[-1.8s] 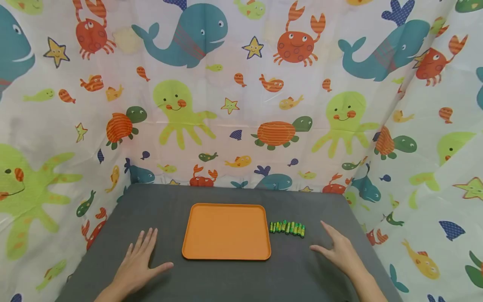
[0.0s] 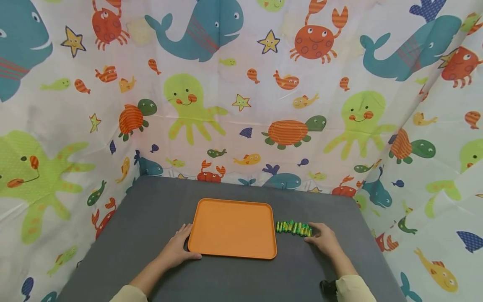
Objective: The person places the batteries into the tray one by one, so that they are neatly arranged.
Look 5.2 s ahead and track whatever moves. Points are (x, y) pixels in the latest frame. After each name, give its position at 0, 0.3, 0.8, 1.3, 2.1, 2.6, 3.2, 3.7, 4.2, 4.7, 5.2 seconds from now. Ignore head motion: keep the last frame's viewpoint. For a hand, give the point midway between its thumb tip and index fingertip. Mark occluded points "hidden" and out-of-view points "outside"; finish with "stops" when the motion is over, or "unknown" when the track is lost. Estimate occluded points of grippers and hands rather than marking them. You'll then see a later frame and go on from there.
green and yellow battery: (310, 232) (311, 233) (311, 232) (307, 225) (290, 218) (275, 213) (261, 210) (252, 211) (240, 212) (229, 213) (219, 216)
right hand: (307, 230) (310, 232) (311, 230) (308, 223) (290, 217) (275, 213) (261, 210) (253, 211) (241, 212) (230, 213) (220, 216)

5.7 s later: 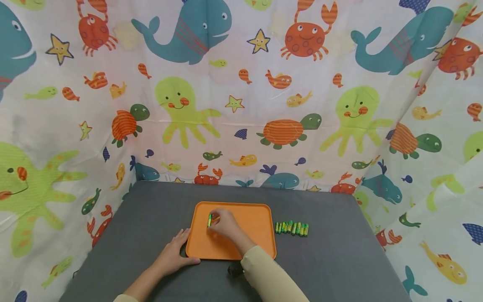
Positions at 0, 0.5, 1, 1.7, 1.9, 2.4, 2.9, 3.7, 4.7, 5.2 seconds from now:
right hand: (212, 220) (210, 226) (211, 224) (224, 214) (231, 214) (244, 211) (259, 208) (288, 209) (304, 228) (304, 229)

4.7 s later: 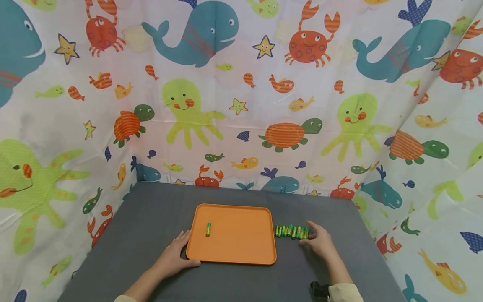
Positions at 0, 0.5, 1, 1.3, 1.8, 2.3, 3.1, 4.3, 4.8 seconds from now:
green and yellow battery: (306, 233) (305, 233) (307, 235) (309, 233) (305, 225) (294, 220) (278, 210) (246, 212) (230, 212)
right hand: (304, 230) (304, 232) (308, 234) (309, 232) (306, 224) (295, 219) (278, 210) (246, 212) (231, 211)

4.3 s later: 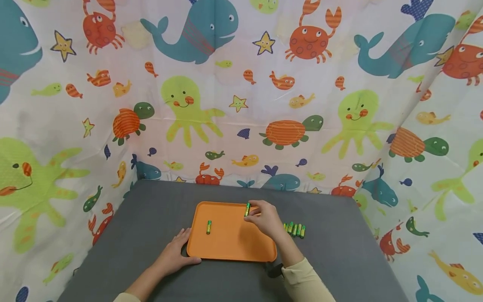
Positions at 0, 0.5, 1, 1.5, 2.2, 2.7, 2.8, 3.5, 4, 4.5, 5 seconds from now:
green and yellow battery: (248, 210) (232, 209) (221, 217) (215, 226) (214, 226) (220, 226) stops
right hand: (247, 209) (232, 209) (222, 217) (216, 225) (215, 225) (227, 220) (229, 218) (255, 214) (276, 214) (296, 223) (304, 230)

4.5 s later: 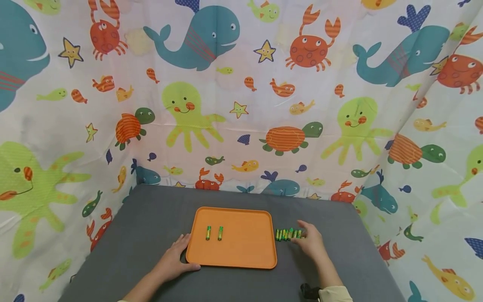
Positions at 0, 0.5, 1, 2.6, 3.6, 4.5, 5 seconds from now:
green and yellow battery: (303, 236) (303, 236) (303, 237) (269, 221) (237, 223) (224, 232) (218, 232)
right hand: (296, 229) (303, 235) (304, 236) (269, 220) (238, 222) (224, 231) (220, 231)

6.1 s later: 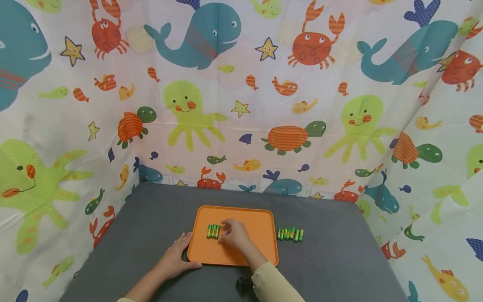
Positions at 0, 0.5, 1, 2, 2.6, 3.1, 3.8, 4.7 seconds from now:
green and yellow battery: (301, 236) (301, 236) (301, 236) (301, 236) (301, 236) (302, 237) (300, 231) (266, 223)
right hand: (222, 229) (229, 223) (251, 219) (297, 223) (301, 235) (302, 237) (300, 230) (267, 221)

